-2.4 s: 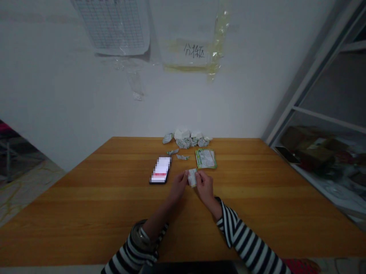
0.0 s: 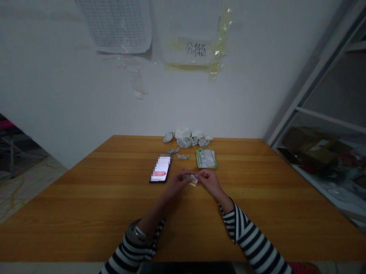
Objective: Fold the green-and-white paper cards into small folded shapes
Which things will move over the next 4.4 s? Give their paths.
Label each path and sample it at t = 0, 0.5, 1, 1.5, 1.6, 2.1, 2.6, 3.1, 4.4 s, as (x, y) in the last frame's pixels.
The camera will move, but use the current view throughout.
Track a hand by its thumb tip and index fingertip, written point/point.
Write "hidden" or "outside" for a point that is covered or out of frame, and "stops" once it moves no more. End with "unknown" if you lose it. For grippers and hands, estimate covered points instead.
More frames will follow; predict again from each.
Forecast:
folded green-and-white paper card: (194, 180) (192, 180) (194, 180) (191, 181) (191, 181) (192, 181) (192, 183) (192, 181) (193, 172)

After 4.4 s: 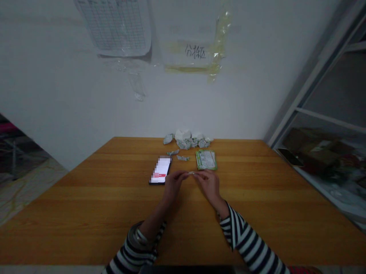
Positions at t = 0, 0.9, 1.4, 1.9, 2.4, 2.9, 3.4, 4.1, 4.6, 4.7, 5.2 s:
left hand: (188, 174)/(189, 174) (191, 177)/(192, 175) (189, 173)/(190, 168) (189, 172)/(192, 172) (189, 172)/(193, 176) (190, 173)/(193, 176) (192, 174)/(191, 186) (191, 174)/(191, 183) (193, 177)/(192, 182) (192, 177)/(190, 181) (191, 181)/(193, 174)
right hand: (196, 175)/(194, 174) (195, 176)/(195, 175) (194, 173)/(197, 177) (195, 173)/(197, 177) (195, 173)/(199, 176) (196, 173)/(201, 168) (193, 175)/(199, 165) (194, 175)/(193, 165) (193, 179)/(192, 173) (194, 178)/(193, 175) (198, 178)/(198, 175)

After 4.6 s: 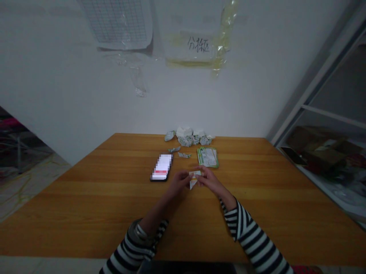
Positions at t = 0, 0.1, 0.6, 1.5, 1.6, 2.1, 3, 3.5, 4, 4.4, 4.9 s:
folded green-and-white paper card: (194, 178) (193, 177) (194, 176) (190, 182) (190, 181) (193, 180) (195, 174) (194, 176) (195, 175) (185, 171) (194, 177)
left hand: (194, 175)/(193, 180) (193, 174)/(191, 179) (192, 178)/(194, 172) (193, 176)/(191, 182) (191, 176)/(191, 182) (193, 175)/(193, 175) (194, 177)/(192, 174) (196, 177)/(198, 181) (197, 178)/(198, 183) (183, 169)/(184, 169) (192, 175)/(190, 171)
right hand: (195, 176)/(193, 170) (195, 175)/(194, 173) (199, 175)/(199, 173) (193, 180)/(191, 176) (194, 177)/(191, 175) (196, 173)/(195, 170) (195, 173)/(198, 178) (196, 172)/(198, 176) (196, 172)/(198, 177) (190, 186)/(189, 179) (195, 172)/(196, 176)

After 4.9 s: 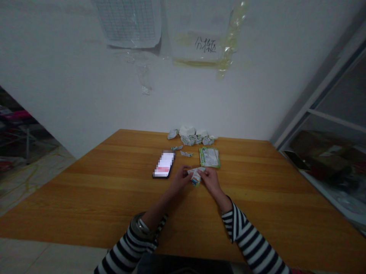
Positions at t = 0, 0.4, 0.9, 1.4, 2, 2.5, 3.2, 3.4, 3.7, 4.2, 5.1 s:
folded green-and-white paper card: (196, 176) (194, 178) (197, 176) (198, 173) (197, 173) (198, 171) stops
right hand: (197, 171)/(198, 175) (194, 177)/(192, 172) (199, 172)/(196, 168) (199, 181)/(195, 167) (200, 178)/(196, 170) (201, 176)/(200, 171) (202, 174)/(201, 171) (203, 172)/(202, 171) (204, 166)/(204, 170) (198, 170)/(199, 164) (200, 171)/(197, 167)

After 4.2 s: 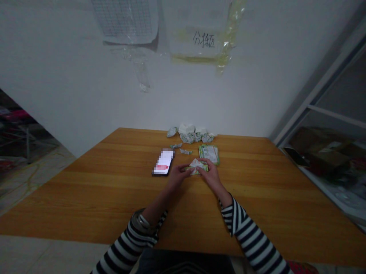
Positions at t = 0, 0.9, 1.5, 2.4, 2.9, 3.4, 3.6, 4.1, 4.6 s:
folded green-and-white paper card: (197, 167) (196, 166) (195, 166) (194, 169) (192, 171) (193, 176) (193, 178) (196, 179) (198, 180)
left hand: (195, 170)/(194, 165) (191, 167)/(193, 165) (193, 171)/(193, 164) (194, 174)/(194, 166) (193, 173)/(195, 172) (193, 174)/(193, 178) (192, 174)/(193, 179) (197, 177)/(200, 183) (197, 175)/(202, 181)
right hand: (197, 167)/(198, 161) (199, 168)/(196, 165) (199, 171)/(196, 164) (198, 173)/(196, 168) (199, 169)/(198, 171) stops

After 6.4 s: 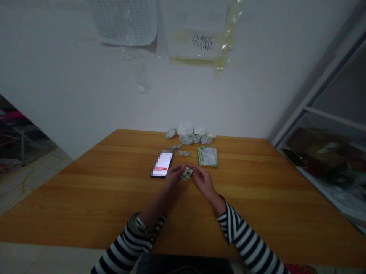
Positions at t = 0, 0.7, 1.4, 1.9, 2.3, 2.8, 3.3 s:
folded green-and-white paper card: (187, 173) (193, 173) stops
left hand: (187, 167)/(189, 167) (190, 169)/(193, 172) (191, 169)/(192, 165) (193, 173)/(190, 166) (193, 173)/(190, 167) (192, 172)/(193, 170) (190, 167)/(192, 168)

